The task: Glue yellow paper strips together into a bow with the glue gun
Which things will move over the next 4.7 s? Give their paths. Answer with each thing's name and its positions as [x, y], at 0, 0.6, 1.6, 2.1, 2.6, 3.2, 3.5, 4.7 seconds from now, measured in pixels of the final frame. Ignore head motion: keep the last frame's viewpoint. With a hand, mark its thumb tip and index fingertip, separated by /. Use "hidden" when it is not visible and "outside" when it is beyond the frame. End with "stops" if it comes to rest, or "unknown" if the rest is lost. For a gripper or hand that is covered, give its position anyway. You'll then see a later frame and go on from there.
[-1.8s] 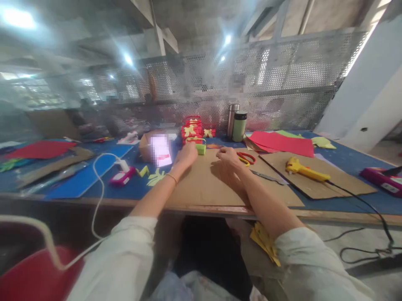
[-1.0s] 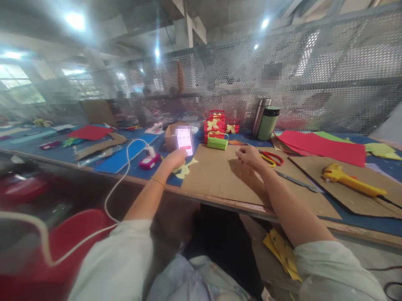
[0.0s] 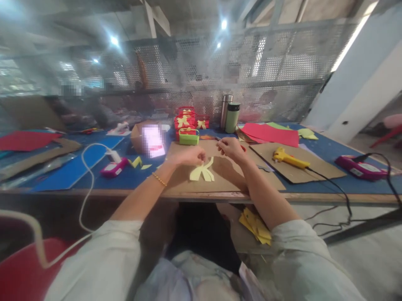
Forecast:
yellow glue gun: [286, 158] [286, 158] [286, 158] [287, 153] [288, 149] [230, 163] [227, 165] [225, 165]
left hand: [200, 165]/[202, 165] [201, 181]/[205, 176] [202, 180]/[203, 172] [203, 181]/[204, 175] [204, 183]/[204, 176] [204, 183]/[203, 180] stops
right hand: [217, 145]/[218, 150] [231, 172]/[229, 177] [262, 143]/[257, 148] unknown

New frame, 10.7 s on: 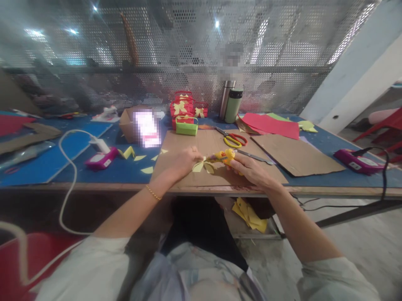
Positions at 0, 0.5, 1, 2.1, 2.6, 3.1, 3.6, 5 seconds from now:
left hand: [198, 160]/[202, 165] [198, 158]/[202, 162] [197, 159]/[201, 165] [196, 169]/[191, 166] [189, 162]/[195, 163] [193, 162]/[196, 163] [199, 159]/[203, 155] [200, 162]/[201, 165]

